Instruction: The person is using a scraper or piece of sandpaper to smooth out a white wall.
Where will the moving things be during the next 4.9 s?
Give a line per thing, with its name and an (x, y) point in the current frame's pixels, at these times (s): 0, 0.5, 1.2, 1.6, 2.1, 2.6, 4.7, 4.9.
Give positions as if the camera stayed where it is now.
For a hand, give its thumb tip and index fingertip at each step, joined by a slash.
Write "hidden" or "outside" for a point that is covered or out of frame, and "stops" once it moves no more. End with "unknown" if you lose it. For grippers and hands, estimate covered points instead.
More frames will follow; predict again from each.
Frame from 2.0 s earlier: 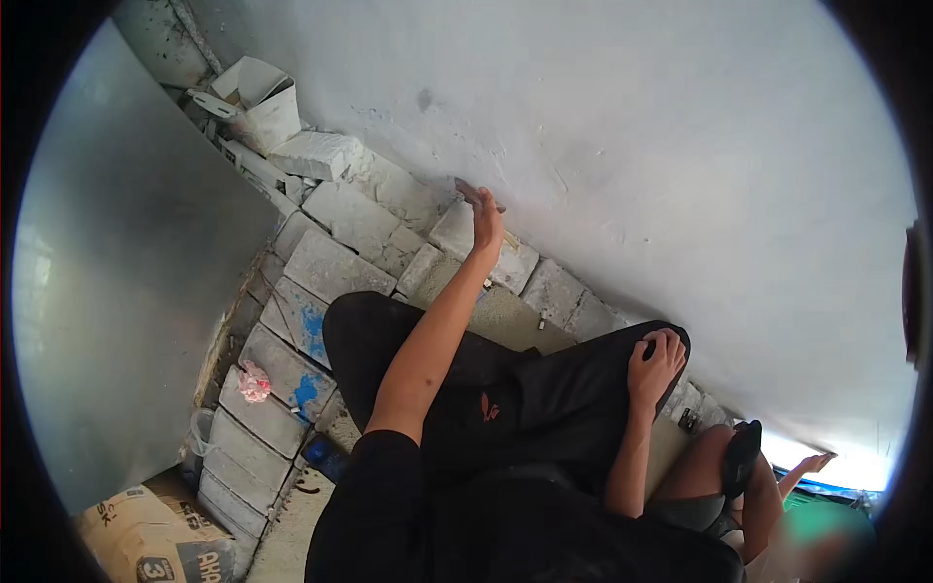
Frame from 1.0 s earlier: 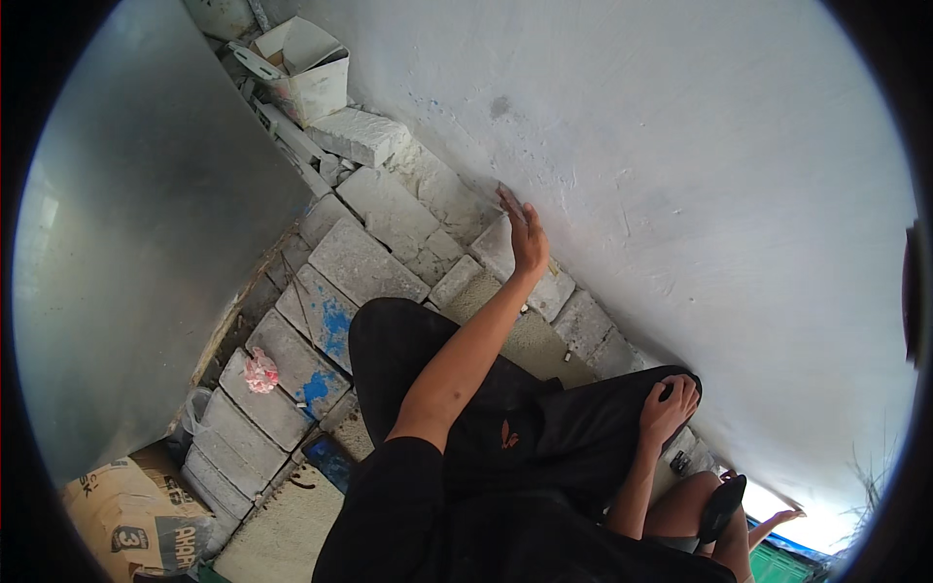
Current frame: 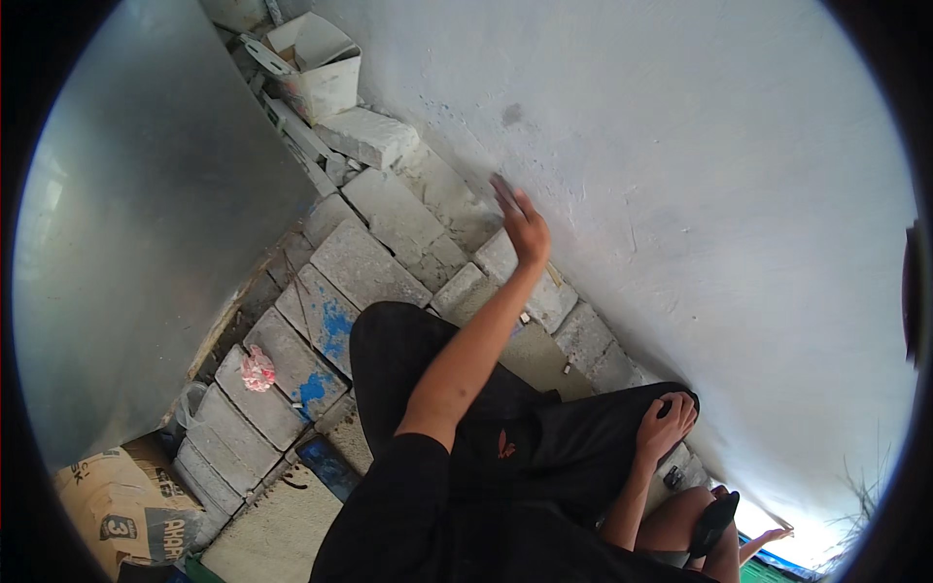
reddish-brown sandpaper piece: (504, 191) (532, 199) (560, 203) (561, 213) (551, 203) (551, 205) (546, 201) (515, 153)
left hand: (523, 188)/(496, 176) (560, 203)/(521, 186) (587, 221)/(550, 189) (583, 232)/(556, 201) (572, 220)/(548, 186) (572, 222)/(549, 192) (564, 215)/(548, 186) (535, 170)/(514, 142)

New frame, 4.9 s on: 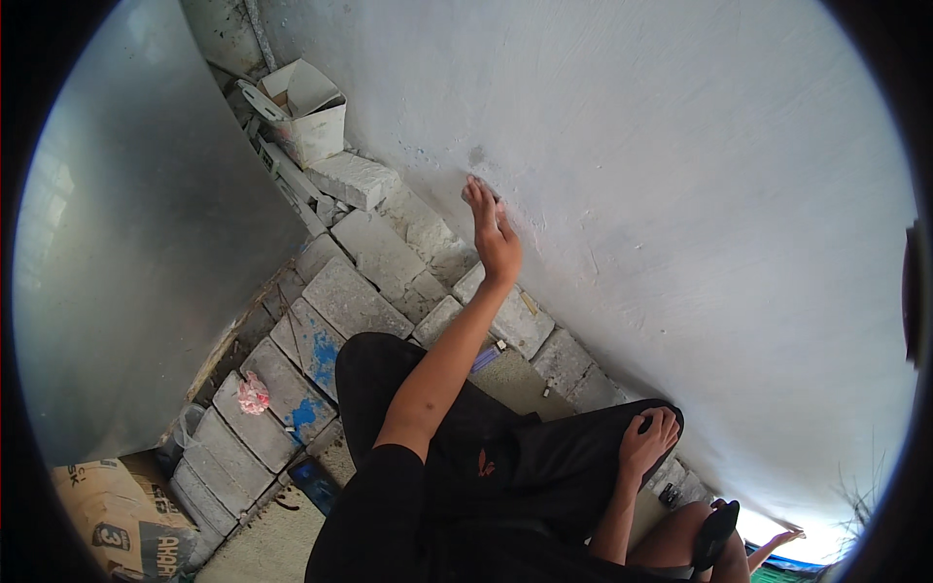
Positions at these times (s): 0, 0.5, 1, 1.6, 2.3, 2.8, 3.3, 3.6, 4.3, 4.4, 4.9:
reddish-brown sandpaper piece: (483, 191) (501, 212) (502, 207) (521, 314) (545, 367) (515, 373) (465, 147) (476, 158) (482, 150) (459, 126) (552, 234)
white cigarette: hidden hidden hidden hidden (514, 309) (461, 266) (418, 248) stops
left hand: (503, 205)/(482, 180) (519, 225)/(503, 198) (521, 221)/(503, 193) (505, 300)/(522, 293) (531, 309)/(522, 296) (460, 254)/(462, 257) (407, 230)/(414, 233) (405, 230)/(413, 230) stops
right hand: (645, 418)/(649, 416) (643, 417)/(647, 416) (644, 416)/(649, 415) (635, 396)/(639, 393) (546, 364)/(534, 349) (521, 375)/(518, 373) (474, 181)/(449, 145) (485, 184)/(465, 149) (494, 177)/(470, 141) (473, 149)/(450, 115) (561, 259)/(548, 221)

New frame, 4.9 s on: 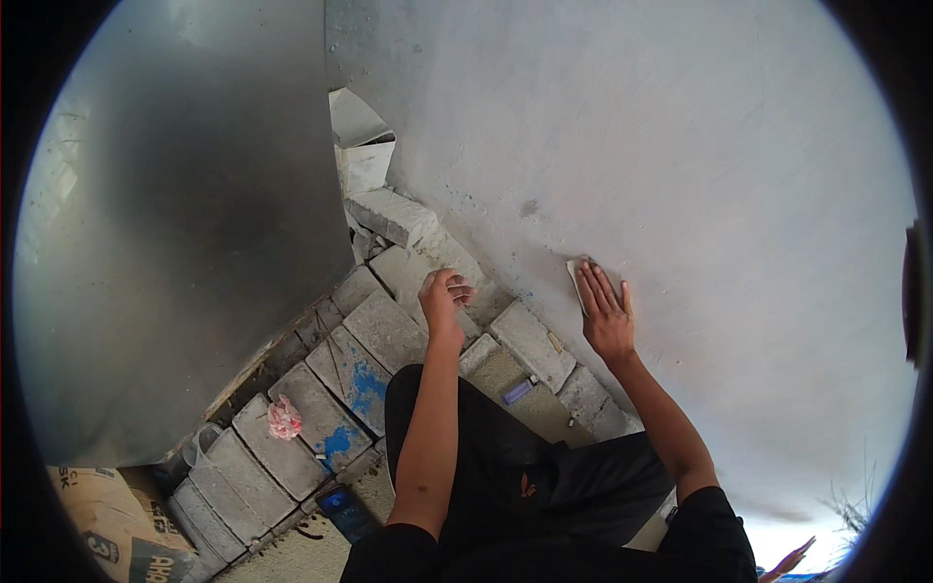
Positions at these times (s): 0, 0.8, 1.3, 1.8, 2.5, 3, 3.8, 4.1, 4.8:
reddish-brown sandpaper piece: (586, 280) (519, 236) (477, 218) (456, 183) (457, 188) (458, 194) (466, 196) (476, 213) (469, 201)
white cigarette: (461, 286) (457, 282) (441, 282) (449, 280) (444, 279) (449, 281) (451, 281) (455, 286) (460, 286)
left hand: (450, 269)/(456, 271) (449, 266)/(454, 268) (430, 268)/(436, 269) (439, 267)/(445, 270) (433, 265)/(437, 268) (436, 267)/(442, 269) (440, 267)/(445, 269) (444, 270)/(448, 274) (450, 270)/(455, 273)
right hand: (592, 302)/(583, 269) (523, 263)/(508, 232) (485, 242)/(472, 214) (462, 206)/(451, 181) (463, 212)/(452, 186) (463, 216)/(454, 190) (471, 219)/(463, 191) (483, 237)/(475, 210) (472, 221)/(467, 197)

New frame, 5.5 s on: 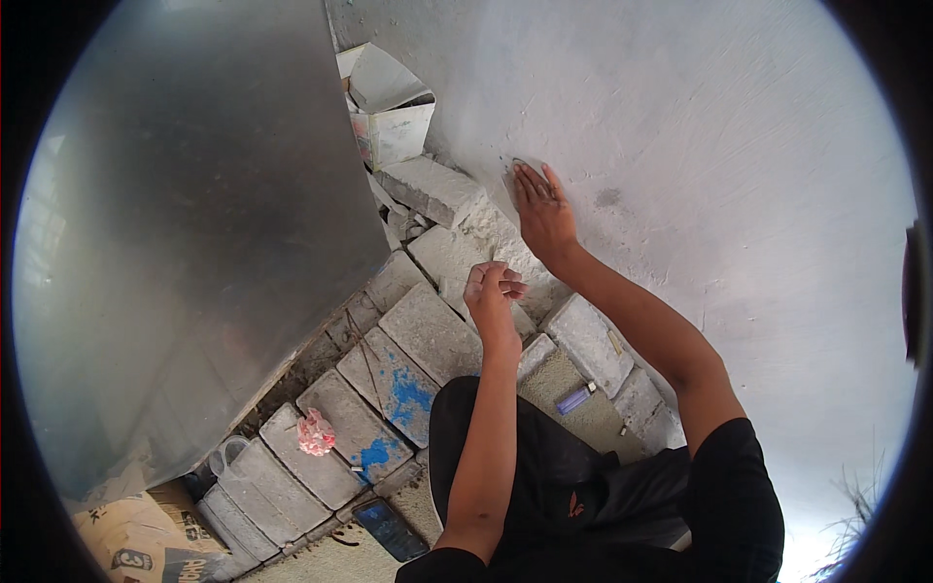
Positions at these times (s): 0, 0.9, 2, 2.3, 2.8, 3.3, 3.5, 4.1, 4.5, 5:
reddish-brown sandpaper piece: (523, 176) (529, 180) (602, 381) (609, 375) (560, 277) (590, 298) (560, 272) (594, 300) (599, 306) (584, 295)
white cigarette: (512, 283) (517, 283) (591, 356) hidden hidden hidden hidden hidden hidden hidden
left hand: (499, 264)/(505, 266) (506, 266)/(511, 266) (608, 337)/(603, 341) (621, 368)/(621, 364) (575, 270)/(548, 252) (611, 303)/(577, 287) (583, 281)/(553, 270) (609, 295)/(574, 279) (624, 313)/(588, 292) (600, 292)/(574, 282)
right hand: (531, 204)/(521, 172) (533, 206)/(523, 172) (621, 377)/(605, 368) (628, 366)/(614, 360) (652, 366)/(641, 366) (650, 371)/(641, 372) stops

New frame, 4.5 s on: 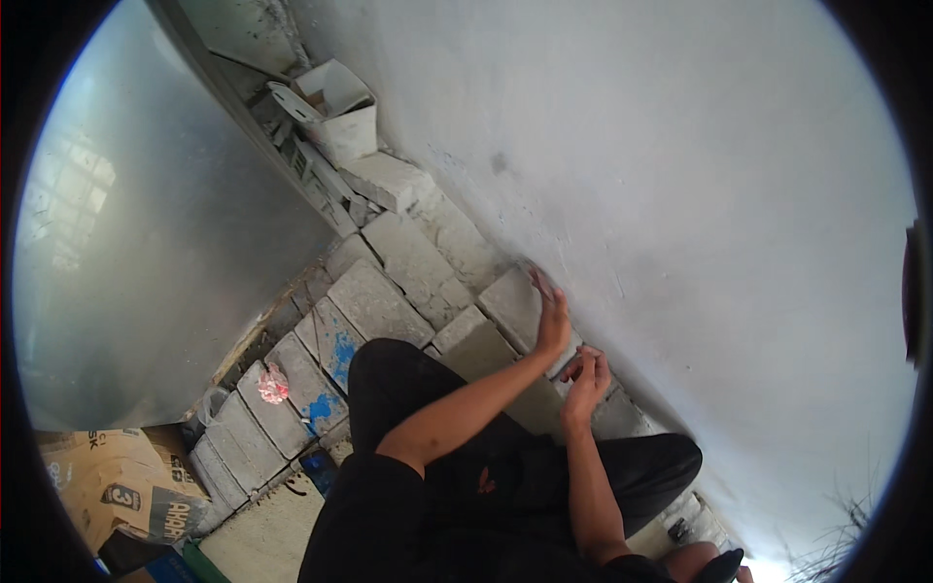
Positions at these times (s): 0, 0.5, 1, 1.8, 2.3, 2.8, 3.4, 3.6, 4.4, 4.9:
reddish-brown sandpaper piece: (539, 280) (527, 271) (521, 265) (535, 344) (516, 288) (544, 284) (528, 255) (542, 270) stops
left hand: (561, 286)/(532, 268) (538, 265)/(522, 259) (531, 264)/(510, 255) (539, 353)/(542, 337) (426, 246)/(432, 247) (412, 242)/(419, 244) (418, 244)/(425, 248) (413, 245)/(421, 247) (407, 245)/(415, 247) (433, 244)/(441, 247)
right hand: (589, 346)/(579, 348) (587, 349)/(578, 351) (580, 343)/(570, 345) (556, 346)/(536, 332) (520, 305)/(506, 289) (549, 307)/(546, 296) (534, 275)/(533, 251) (549, 289)/(549, 274) (550, 285)/(550, 261) (545, 284)/(545, 260)

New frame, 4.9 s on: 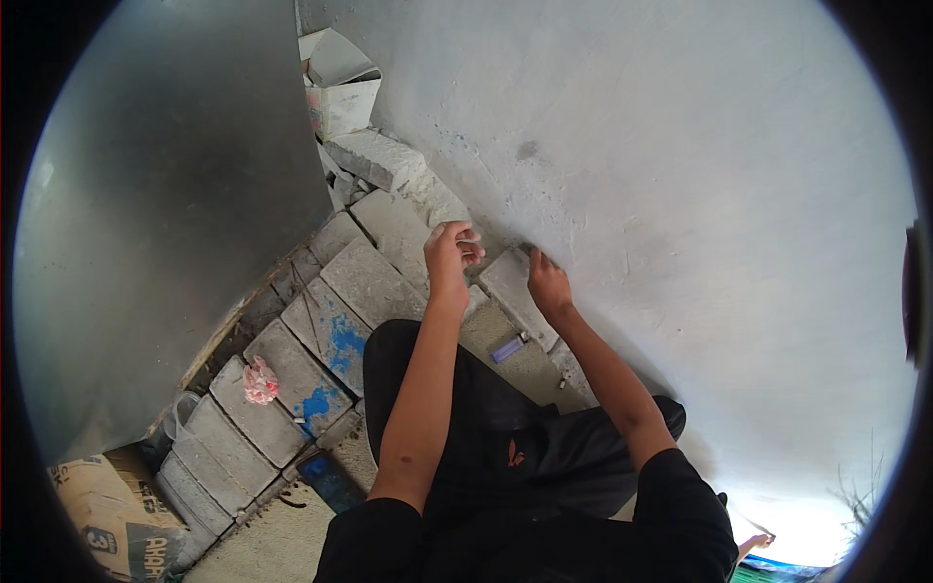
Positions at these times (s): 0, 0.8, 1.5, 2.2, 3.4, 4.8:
reddish-brown sandpaper piece: (529, 252) (570, 262) (563, 274) (522, 230) (520, 231) (560, 268)
left hand: (463, 221)/(467, 225) (501, 217)/(504, 222) (483, 213)/(489, 216) (496, 215)/(499, 219) (500, 219)/(501, 223) (495, 224)/(496, 227)
right hand: (538, 267)/(539, 245) (572, 270)/(566, 251) (565, 282)/(567, 273) (529, 243)/(523, 227) (524, 244)/(520, 229) (558, 277)/(563, 273)

